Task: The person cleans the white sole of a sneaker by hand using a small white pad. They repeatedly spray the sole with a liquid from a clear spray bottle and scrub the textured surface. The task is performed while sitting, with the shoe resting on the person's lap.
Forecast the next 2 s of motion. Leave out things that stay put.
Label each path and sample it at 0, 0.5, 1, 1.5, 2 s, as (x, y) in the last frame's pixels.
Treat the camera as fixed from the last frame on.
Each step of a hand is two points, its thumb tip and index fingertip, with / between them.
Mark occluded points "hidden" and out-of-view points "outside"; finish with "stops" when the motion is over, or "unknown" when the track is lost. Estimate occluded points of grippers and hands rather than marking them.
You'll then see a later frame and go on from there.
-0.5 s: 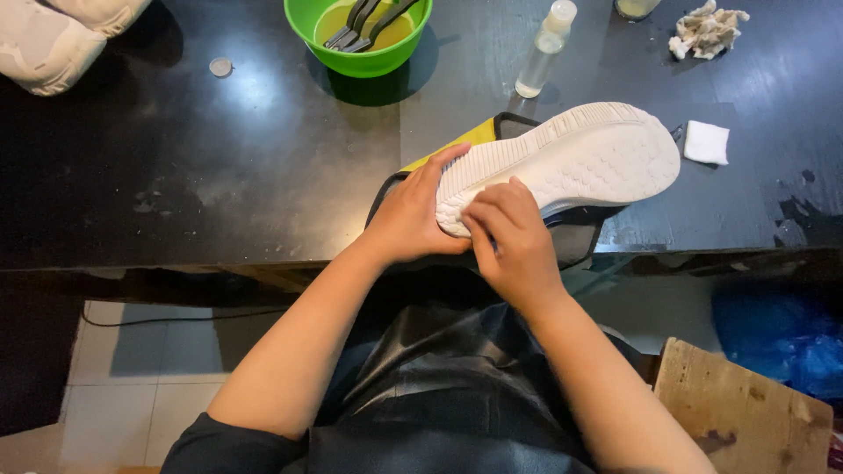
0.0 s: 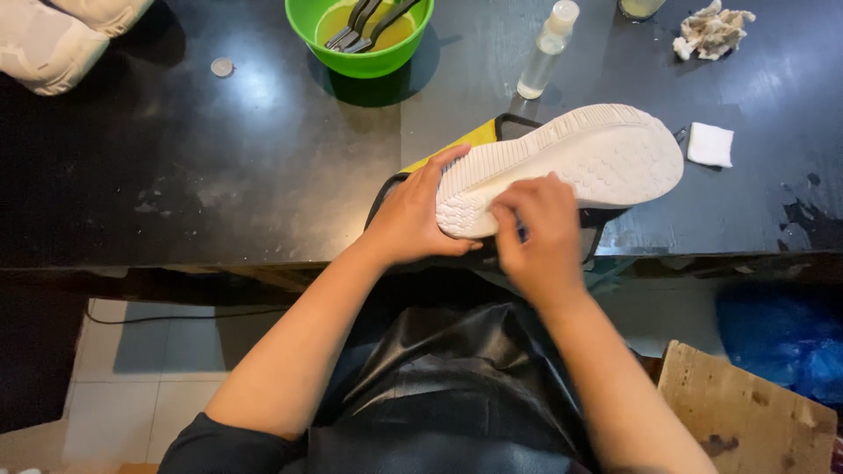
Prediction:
left hand: (473, 254)/(468, 145) (471, 252)/(468, 147) (469, 254)/(466, 148) (470, 255)/(467, 148) (495, 242)/(486, 206)
right hand: (492, 204)/(493, 207) (472, 227)/(475, 228) (540, 196)/(546, 202) (516, 204)/(523, 207) (527, 206)/(530, 195)

